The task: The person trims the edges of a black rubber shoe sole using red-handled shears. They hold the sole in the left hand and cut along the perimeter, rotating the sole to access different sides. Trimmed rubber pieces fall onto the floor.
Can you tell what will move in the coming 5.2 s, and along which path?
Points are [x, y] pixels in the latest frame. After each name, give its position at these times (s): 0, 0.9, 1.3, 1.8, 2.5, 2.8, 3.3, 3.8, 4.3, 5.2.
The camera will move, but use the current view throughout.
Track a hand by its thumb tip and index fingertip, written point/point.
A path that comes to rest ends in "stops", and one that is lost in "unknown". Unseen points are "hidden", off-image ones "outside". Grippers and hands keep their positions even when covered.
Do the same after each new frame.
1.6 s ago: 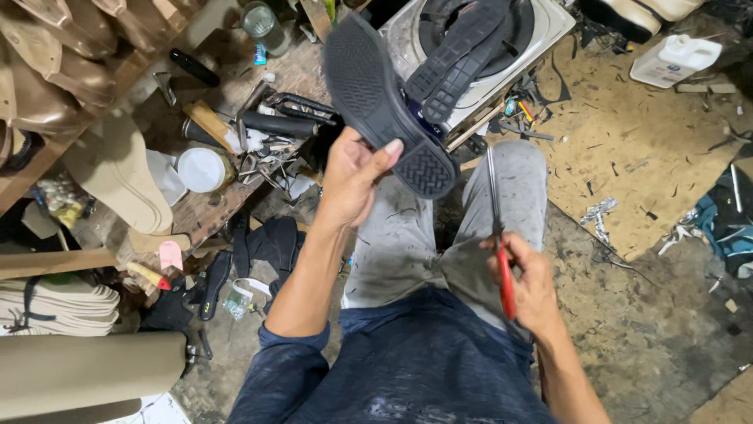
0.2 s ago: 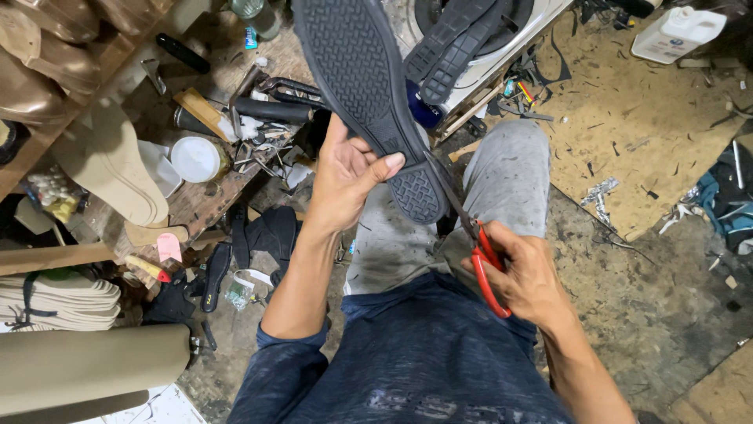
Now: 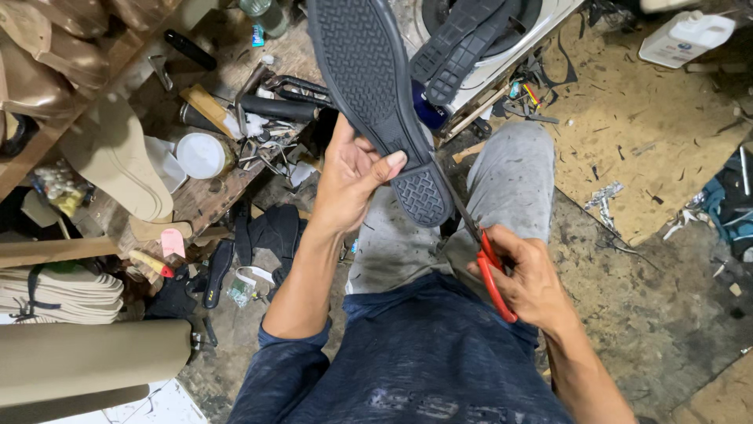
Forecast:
black rubber shoe sole: [380, 100] [393, 127] [405, 146] [414, 162] [408, 171] [417, 189] [413, 189] [387, 166] [402, 179] [405, 198]
red-handled shears: [479, 238] [478, 240] [487, 264] [494, 291] [497, 300] [472, 210] [472, 214] [461, 223] [458, 220] [471, 219]
left hand: [401, 158]/[372, 90] [414, 175]/[401, 126] [406, 164]/[399, 133] [422, 179]/[407, 139] [401, 169]/[385, 130] [412, 185]/[399, 139] [408, 192]/[400, 146] [380, 162]/[363, 125] [398, 177]/[380, 137] [398, 188]/[391, 145]
right hand: [469, 262]/[495, 258] [470, 257]/[484, 254] [466, 255]/[465, 245] [466, 258]/[466, 238] [470, 256]/[461, 240] [471, 235]/[483, 215] [463, 235]/[488, 218] [453, 251]/[476, 234] [443, 247]/[473, 225] [457, 239]/[487, 231]

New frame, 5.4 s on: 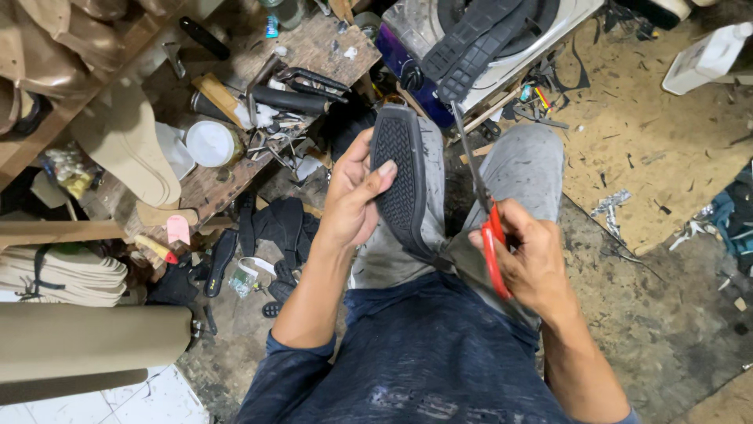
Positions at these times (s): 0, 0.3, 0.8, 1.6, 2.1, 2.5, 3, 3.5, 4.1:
black rubber shoe sole: [401, 188] [396, 187] [404, 174] [396, 193] [388, 194] [379, 186] [381, 192] [378, 195] [383, 199]
red-handled shears: [486, 206] [487, 204] [478, 213] [473, 211] [480, 210] [484, 217] [465, 241] [485, 229] [483, 217]
left hand: [392, 168]/[393, 128] [383, 158]/[388, 120] [392, 161]/[396, 142] [391, 189]/[392, 171] [382, 190]/[383, 174] [372, 180]/[372, 165] [374, 185]/[375, 169] [371, 189]/[374, 175] [383, 201]/[385, 182]
right hand: [473, 233]/[493, 231] [474, 232]/[490, 232] [463, 246]/[488, 218] [472, 250]/[503, 212] [484, 246]/[512, 218] [474, 254]/[507, 228] [459, 280]/[468, 251] [484, 272]/[492, 244] [482, 256]/[499, 221]

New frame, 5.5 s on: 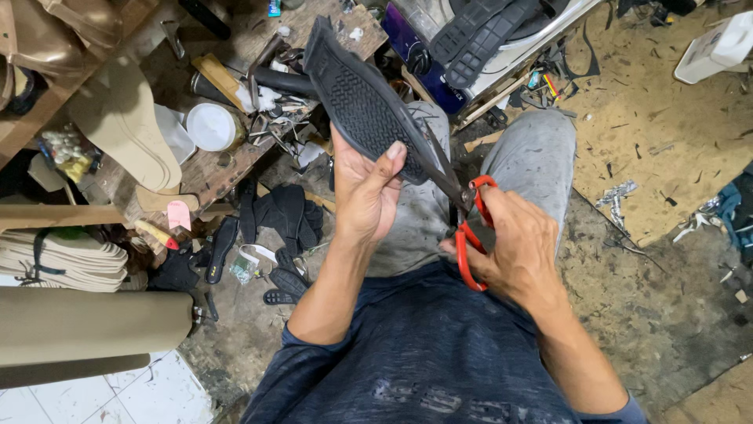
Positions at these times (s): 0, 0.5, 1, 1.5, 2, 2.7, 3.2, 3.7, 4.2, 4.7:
black rubber shoe sole: [359, 104] [354, 103] [363, 104] [348, 101] [361, 108] [363, 110] [364, 113] [371, 117] [374, 119] [372, 143]
red-handled shears: [461, 203] [465, 203] [465, 201] [463, 210] [459, 208] [461, 211] [455, 216] [455, 215] [455, 216] [466, 222]
left hand: [401, 153]/[354, 97] [400, 156]/[338, 96] [404, 164]/[349, 98] [380, 141]/[336, 90] [390, 150]/[349, 95] [391, 160]/[357, 98] [380, 148]/[357, 104] [390, 156]/[369, 114] [392, 163]/[372, 121] [378, 151]/[347, 99]
right hand: [443, 245]/[479, 200] [443, 241]/[481, 216] [448, 236]/[482, 216] [451, 247]/[481, 216] [441, 245]/[477, 216] [445, 251]/[481, 221] [442, 254]/[473, 225] [440, 253]/[476, 228] [442, 253]/[479, 231] [460, 249]/[483, 237]

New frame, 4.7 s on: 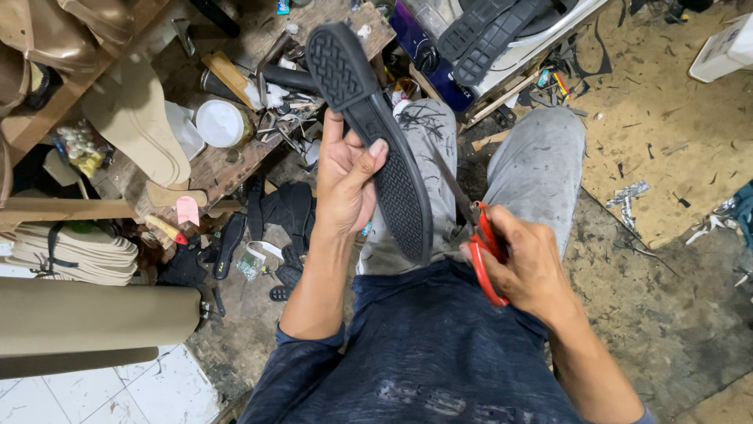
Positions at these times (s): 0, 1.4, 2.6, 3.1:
black rubber shoe sole: [378, 139] [412, 182] [417, 174] [392, 160]
red-handled shears: [472, 219] [462, 195] [466, 191] [476, 208]
left hand: [383, 146]/[354, 95] [417, 182]/[395, 120] [411, 171]/[401, 135] [390, 166]/[394, 128]
right hand: [465, 246]/[489, 234] [455, 222]/[479, 203] [447, 231]/[487, 202] [472, 243]/[502, 213]

